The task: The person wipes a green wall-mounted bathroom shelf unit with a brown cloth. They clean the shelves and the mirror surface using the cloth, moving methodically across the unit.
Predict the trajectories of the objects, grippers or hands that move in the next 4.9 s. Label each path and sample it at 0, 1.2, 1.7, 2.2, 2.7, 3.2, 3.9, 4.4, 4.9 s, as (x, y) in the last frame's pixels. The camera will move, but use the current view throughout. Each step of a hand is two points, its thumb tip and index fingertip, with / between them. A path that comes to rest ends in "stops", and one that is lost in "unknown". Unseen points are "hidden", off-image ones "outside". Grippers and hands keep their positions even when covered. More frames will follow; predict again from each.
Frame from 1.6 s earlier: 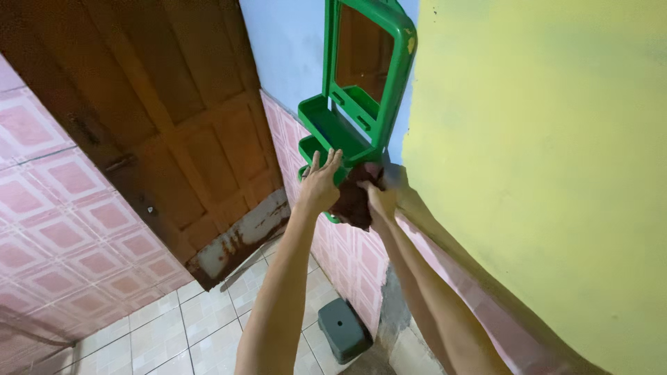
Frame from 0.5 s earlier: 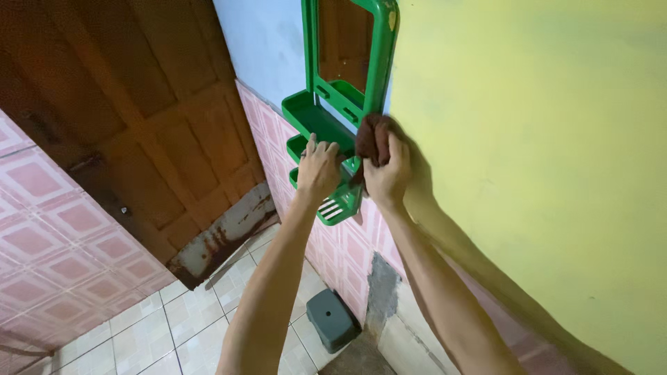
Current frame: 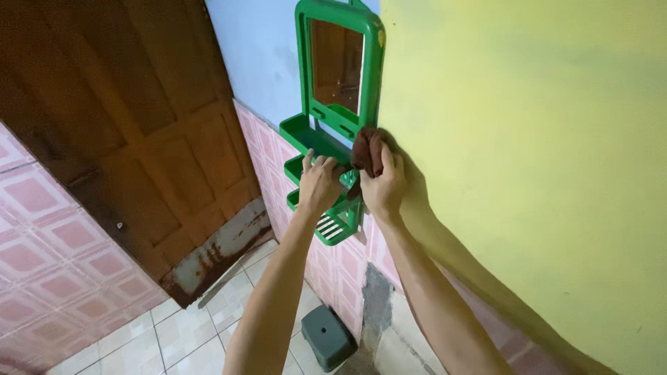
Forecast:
brown cloth: (367, 153) (358, 87) (378, 62) (364, 166) (372, 66) (367, 160) (358, 117) (359, 112) (344, 114)
right hand: (363, 165)/(381, 139) (358, 102)/(379, 64) (372, 75)/(395, 40) (363, 176)/(376, 149) (367, 73)/(390, 40) (366, 171)/(382, 140) (358, 135)/(376, 100) (363, 128)/(378, 92) (351, 130)/(352, 93)

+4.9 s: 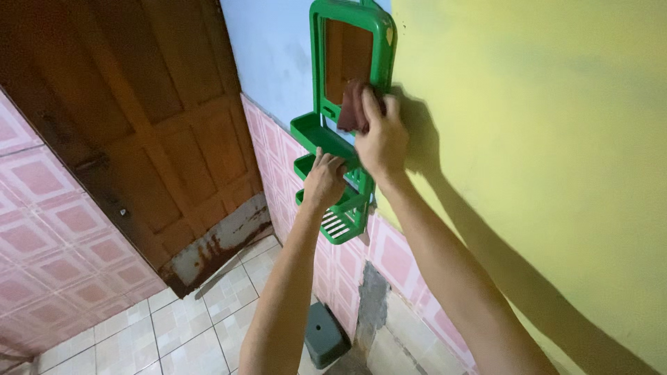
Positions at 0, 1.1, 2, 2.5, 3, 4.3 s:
brown cloth: (356, 107) (402, 42) (383, 103) (377, 83) (389, 45) (374, 47)
left hand: (342, 166)/(344, 161) (341, 167)/(344, 160) (342, 167)/(344, 161) (341, 168)/(344, 162) (341, 171)/(345, 159) (331, 152)/(316, 139)
right hand: (362, 124)/(365, 86) (345, 77)/(347, 62) (353, 139)/(351, 123) (347, 107)/(339, 77) (349, 78)/(343, 55) (347, 81)/(340, 50)

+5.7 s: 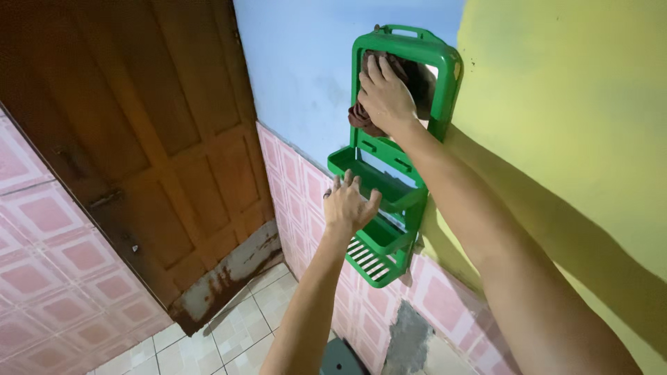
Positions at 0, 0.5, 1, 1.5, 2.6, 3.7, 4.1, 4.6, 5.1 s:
brown cloth: (379, 92) (406, 105) (374, 84) (392, 105) (363, 75) (367, 114) (400, 143) (390, 141) (401, 145)
right hand: (366, 100)/(366, 88) (401, 124)/(399, 107) (360, 100)/(358, 83) (379, 122)/(376, 108) (357, 89)/(352, 70) (362, 132)/(360, 121) (399, 168)/(394, 153) (382, 165)/(383, 154) (396, 166)/(393, 152)

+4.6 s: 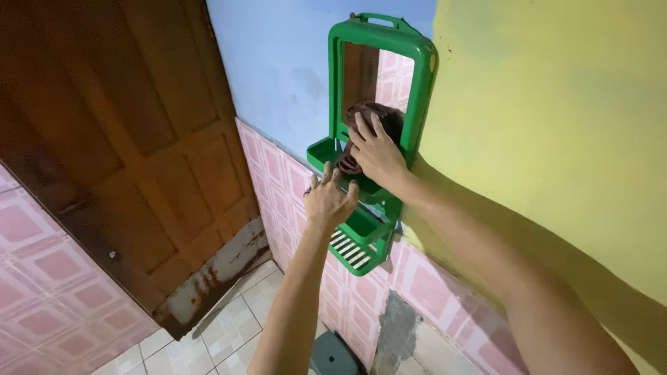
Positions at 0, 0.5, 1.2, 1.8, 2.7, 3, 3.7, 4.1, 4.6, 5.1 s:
brown cloth: (366, 133) (375, 136) (362, 104) (379, 120) (369, 80) (374, 119) (359, 90) (378, 100) (349, 97) (360, 74)
right hand: (359, 157)/(360, 147) (372, 157)/(369, 143) (350, 122)/(352, 109) (377, 142)/(376, 128) (363, 101)/(359, 85) (369, 140)/(366, 125) (350, 107)/(351, 95) (375, 123)/(371, 109) (344, 112)/(343, 100) (356, 93)/(355, 79)

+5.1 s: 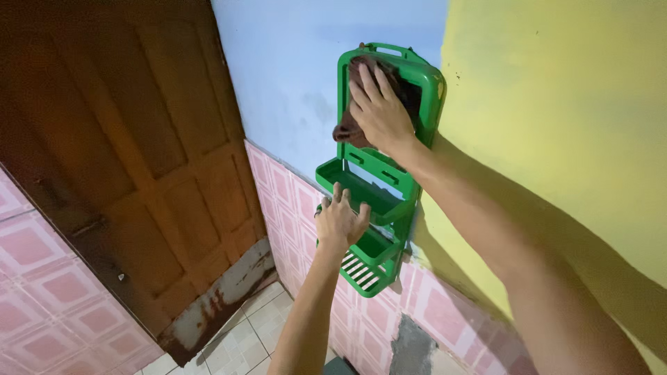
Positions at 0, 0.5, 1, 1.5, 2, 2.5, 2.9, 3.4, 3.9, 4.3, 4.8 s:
brown cloth: (365, 98) (364, 130) (365, 107) (386, 135) (381, 144) (384, 128) (380, 134) (352, 138) (338, 85) (395, 73) (392, 75)
right hand: (362, 115)/(360, 102) (360, 148)/(361, 138) (358, 120)/(355, 106) (382, 155)/(379, 142) (375, 162)/(375, 152) (377, 142)/(370, 131) (377, 153)/(373, 142) (343, 154)/(342, 143) (336, 100)/(330, 88) (388, 97)/(377, 81) (384, 94)/(378, 82)

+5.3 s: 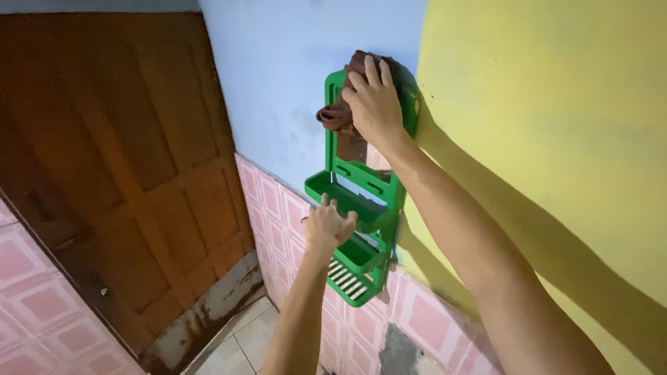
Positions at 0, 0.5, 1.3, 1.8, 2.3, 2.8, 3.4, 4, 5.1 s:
brown cloth: (356, 90) (380, 99) (375, 89) (390, 135) (383, 176) (384, 153) (377, 87) (362, 85) (327, 117)
right hand: (355, 99)/(352, 94) (380, 114)/(368, 105) (376, 105)/(365, 88) (392, 160)/(386, 134) (380, 200)/(381, 169) (381, 178)/(389, 147) (373, 100)/(365, 84) (360, 97)/(352, 86) (320, 128)/(321, 122)

